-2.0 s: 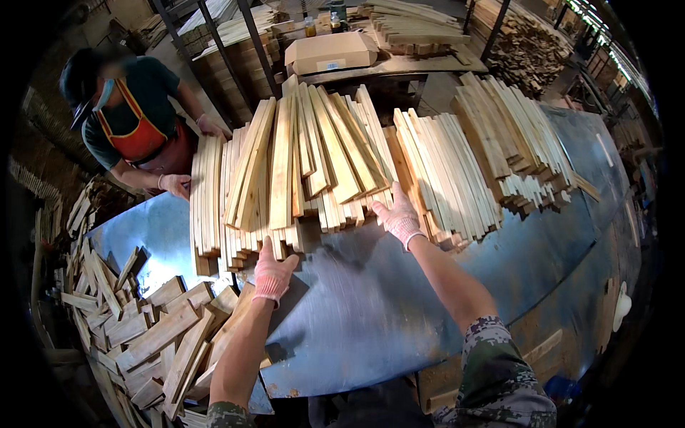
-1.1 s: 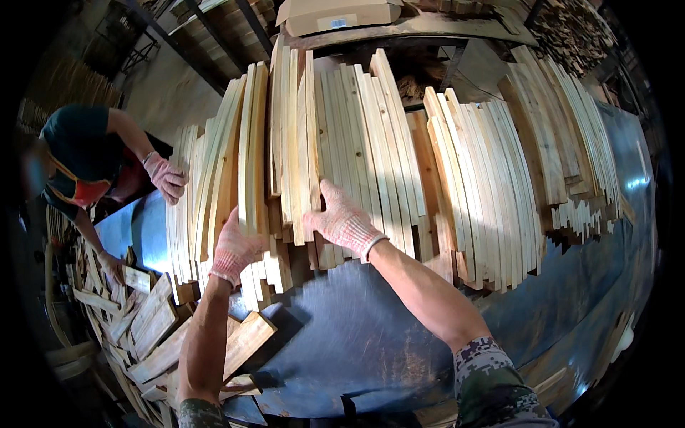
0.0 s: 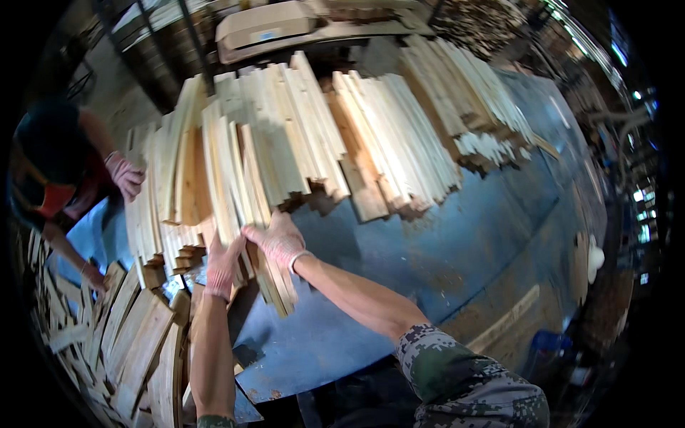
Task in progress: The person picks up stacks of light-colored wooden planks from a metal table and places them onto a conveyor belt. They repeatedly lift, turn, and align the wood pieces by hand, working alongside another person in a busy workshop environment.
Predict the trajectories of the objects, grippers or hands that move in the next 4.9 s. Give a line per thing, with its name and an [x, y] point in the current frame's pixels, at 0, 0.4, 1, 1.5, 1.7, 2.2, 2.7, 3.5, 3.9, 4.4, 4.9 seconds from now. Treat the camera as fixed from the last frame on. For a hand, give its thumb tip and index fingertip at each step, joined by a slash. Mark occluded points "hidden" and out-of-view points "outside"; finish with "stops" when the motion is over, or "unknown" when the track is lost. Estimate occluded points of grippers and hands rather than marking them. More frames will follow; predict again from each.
bundle of narrow wooden planks: [248, 209] [326, 342] [510, 375] [520, 413] [522, 407] [521, 399] [521, 399] hidden hidden hidden hidden
few yellowish wooden planks: [184, 150] [184, 150] [184, 150] [184, 150] [184, 150] [184, 150] [184, 150] [186, 147] [204, 312] outside outside
left hand: [242, 239]/[233, 226] [296, 355]/[278, 326] [456, 399]/[455, 366] [480, 422]/[478, 400] [475, 421]/[479, 403] [465, 423]/[462, 412] [360, 334]/[347, 325] [190, 212]/[182, 207] [261, 373]/[238, 361] outside outside
right hand: [247, 229]/[273, 214] [316, 360]/[331, 325] [462, 399]/[471, 379] [480, 423]/[480, 419] [488, 415]/[487, 414] [490, 410]/[490, 413] [483, 347]/[487, 335] [382, 352]/[384, 338] [364, 347]/[359, 331] [344, 374]/[334, 357] [327, 418]/[321, 399]

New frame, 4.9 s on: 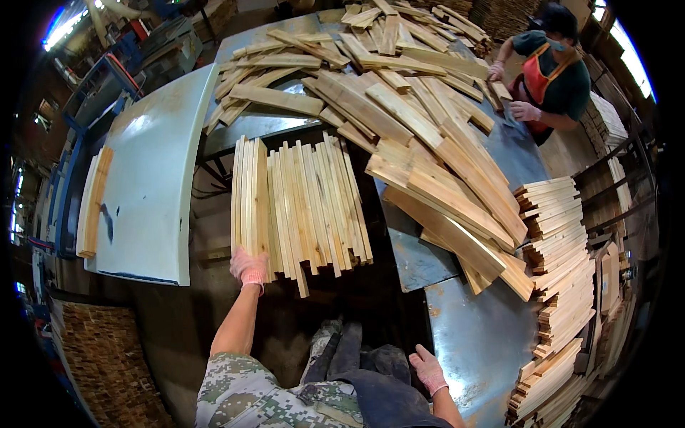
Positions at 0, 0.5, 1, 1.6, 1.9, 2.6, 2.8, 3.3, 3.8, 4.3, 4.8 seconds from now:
few yellowish wooden planks: [255, 203] [253, 195] [252, 185] hidden hidden hidden hidden hidden hidden hidden hidden
wide stack of knotty pale planks: [564, 300] [564, 300] [564, 300] [564, 300] [564, 300] [562, 305] [562, 305] [558, 310] [546, 318] [537, 317] [545, 313]
single yellowish plank: [503, 267] [503, 267] [503, 267] [503, 267] [503, 267] [503, 267] [503, 267] [503, 267] [503, 267] [501, 265] [489, 235]
left hand: [263, 257]/[244, 250] [262, 234]/[229, 214] [257, 219]/[234, 207] [399, 278]/[403, 265] [495, 333]/[496, 315] [531, 297]/[528, 281] [531, 295]/[529, 286] [529, 300]/[528, 290] [505, 320]/[506, 304] [506, 283]/[523, 268] [515, 312]/[513, 295]
right hand: [411, 356]/[418, 347] [402, 345]/[412, 336] [390, 343]/[401, 335] [439, 357]/[447, 353] [515, 356]/[521, 362] [556, 341]/[549, 348] [557, 338]/[548, 347] [555, 340]/[546, 350] [536, 355]/[528, 362] stops

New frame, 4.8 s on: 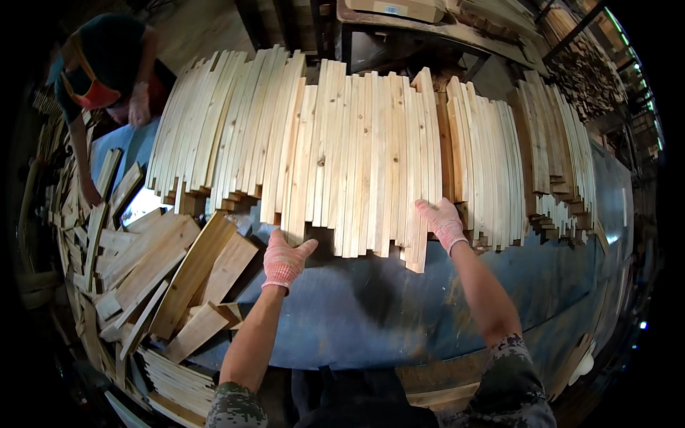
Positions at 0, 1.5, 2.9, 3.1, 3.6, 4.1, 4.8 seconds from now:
wide stack of knotty pale planks: [359, 163] [340, 344] [250, 411] outside outside outside outside
left hand: [312, 245]/[289, 236] [281, 365]/[274, 347] outside/[217, 422] outside outside outside outside
right hand: [419, 199]/[430, 203] [396, 364]/[410, 344] [358, 400]/[346, 393] outside outside outside outside

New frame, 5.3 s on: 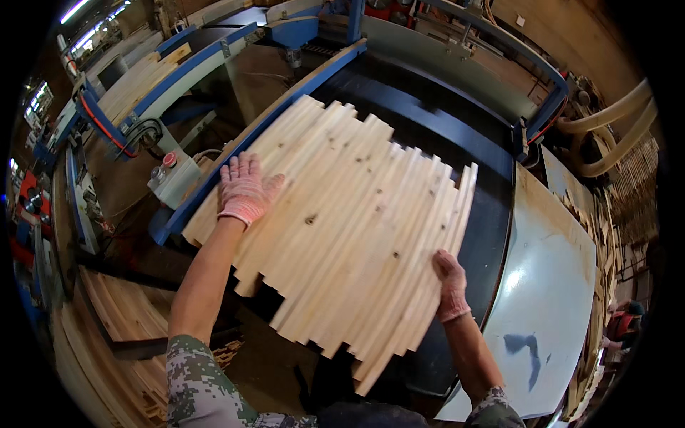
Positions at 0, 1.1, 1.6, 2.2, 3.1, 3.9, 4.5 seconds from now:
left hand: [284, 180]/[257, 156] [506, 412]/[505, 407] [506, 426]/[498, 424] outside [551, 426]/[548, 426] outside unknown
right hand: [443, 254]/[437, 251] outside outside outside outside unknown

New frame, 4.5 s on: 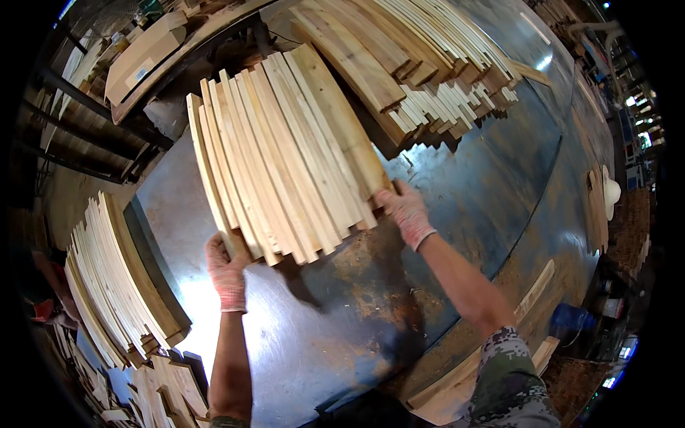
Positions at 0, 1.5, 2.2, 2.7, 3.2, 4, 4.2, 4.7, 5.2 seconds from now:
medium stack of pale planks: [287, 155] [318, 354] outside hidden outside hidden hidden hidden outside
left hand: [242, 251]/[225, 232] [271, 372]/[272, 353] outside outside outside unknown
right hand: [379, 189]/[390, 179] [375, 357]/[369, 333] outside outside outside unknown

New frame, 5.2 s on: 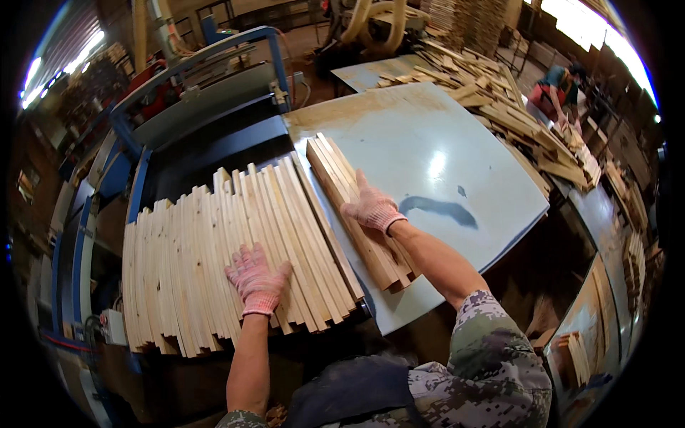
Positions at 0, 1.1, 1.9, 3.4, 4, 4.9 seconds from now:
medium stack of pale planks: [289, 246] [294, 243] [261, 172] hidden hidden hidden
small bunch of pale planks: [359, 212] [385, 204] [385, 204] [385, 204] hidden hidden
left hand: [287, 265]/[254, 244] [125, 325]/[104, 328] [165, 347]/[167, 331] [464, 347]/[458, 345] [522, 283]/[514, 289] [583, 233]/[577, 235]
right hand: [348, 208]/[364, 172] [341, 211]/[340, 209] [332, 193]/[330, 198] [462, 388]/[459, 388] [518, 343]/[509, 348] [574, 271]/[569, 276]

